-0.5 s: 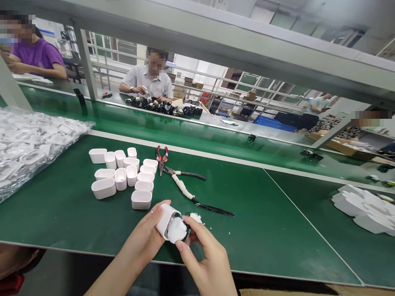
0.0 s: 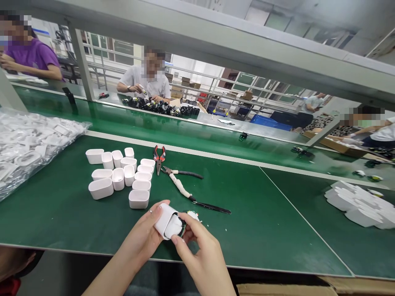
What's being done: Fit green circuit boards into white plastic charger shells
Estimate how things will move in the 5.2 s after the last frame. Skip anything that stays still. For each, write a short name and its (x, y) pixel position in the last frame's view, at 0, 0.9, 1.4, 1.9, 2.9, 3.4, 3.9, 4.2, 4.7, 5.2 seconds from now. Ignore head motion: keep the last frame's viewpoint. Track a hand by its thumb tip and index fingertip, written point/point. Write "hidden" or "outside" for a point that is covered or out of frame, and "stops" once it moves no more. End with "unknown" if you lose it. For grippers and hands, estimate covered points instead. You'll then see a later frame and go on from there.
white plastic charger shell: (166, 221) (162, 224) (173, 236) (168, 238) (187, 191) (201, 137) (186, 137) stops
green circuit board with white pad: (174, 227) (166, 222) (175, 225) (173, 228) (198, 199) hidden hidden hidden hidden hidden
white plastic charger shell: (139, 199) (139, 199) (139, 199) (139, 199) (139, 199) (139, 199) (146, 217) (156, 223) (159, 217) (155, 220)
green circuit board with white pad: (193, 216) (193, 216) (193, 216) (193, 216) (193, 216) (193, 216) (193, 216) (191, 228) (187, 232) (184, 233)
left hand: (164, 204)/(168, 202) (166, 207)/(176, 213) (167, 226)/(167, 210) (169, 229)/(169, 212) (148, 215)/(156, 201) unknown
right hand: (177, 235)/(175, 217) (165, 233)/(164, 227) (179, 236)/(187, 212) (179, 239)/(184, 216) (193, 203)/(209, 183) (202, 134)/(206, 132) (205, 222)/(198, 208) (190, 238)/(194, 224) (190, 225)/(202, 204) (186, 249)/(186, 218)

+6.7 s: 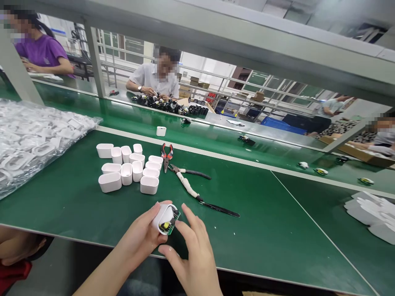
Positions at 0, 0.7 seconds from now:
white plastic charger shell: (165, 218) (174, 220)
right hand: (167, 241)/(172, 224) (171, 231)/(181, 213)

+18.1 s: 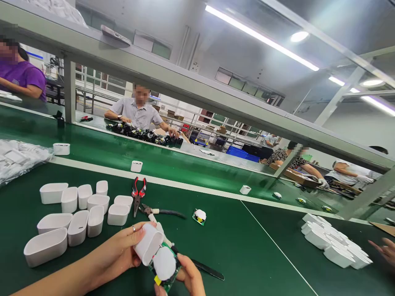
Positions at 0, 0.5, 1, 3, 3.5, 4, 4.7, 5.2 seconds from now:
white plastic charger shell: (148, 243) (147, 244) (149, 246) (164, 162) (150, 163) stops
green circuit board with white pad: hidden hidden (151, 252) (172, 174) hidden hidden hidden hidden
white plastic charger shell: (118, 215) (118, 215) (118, 215) (118, 215) (130, 234) (145, 259) (146, 250) (142, 246)
green circuit board with white pad: (199, 216) (199, 216) (199, 216) (199, 216) (199, 216) (198, 235) (196, 259) (182, 259)
left hand: (148, 226)/(158, 226) (149, 229)/(158, 230) (153, 233)/(154, 244) unknown

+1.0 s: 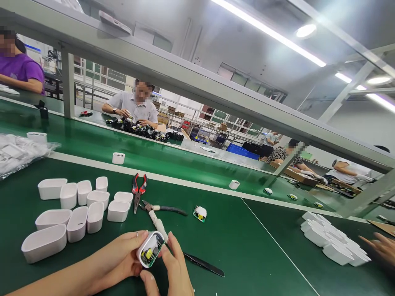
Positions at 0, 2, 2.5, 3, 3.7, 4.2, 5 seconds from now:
white plastic charger shell: (151, 249) (165, 159) (151, 160) stops
green circuit board with white pad: (152, 251) (172, 171) hidden hidden hidden hidden hidden
white plastic charger shell: (118, 211) (118, 211) (130, 231) (145, 257) (147, 248) (143, 245) (141, 250)
green circuit board with white pad: (200, 213) (200, 213) (200, 213) (199, 232) (198, 258) (183, 258) (156, 259)
right hand: (151, 268)/(156, 245) (169, 175)/(174, 167) (188, 184)/(189, 183) (196, 242)/(197, 225) (200, 270)/(201, 244) unknown

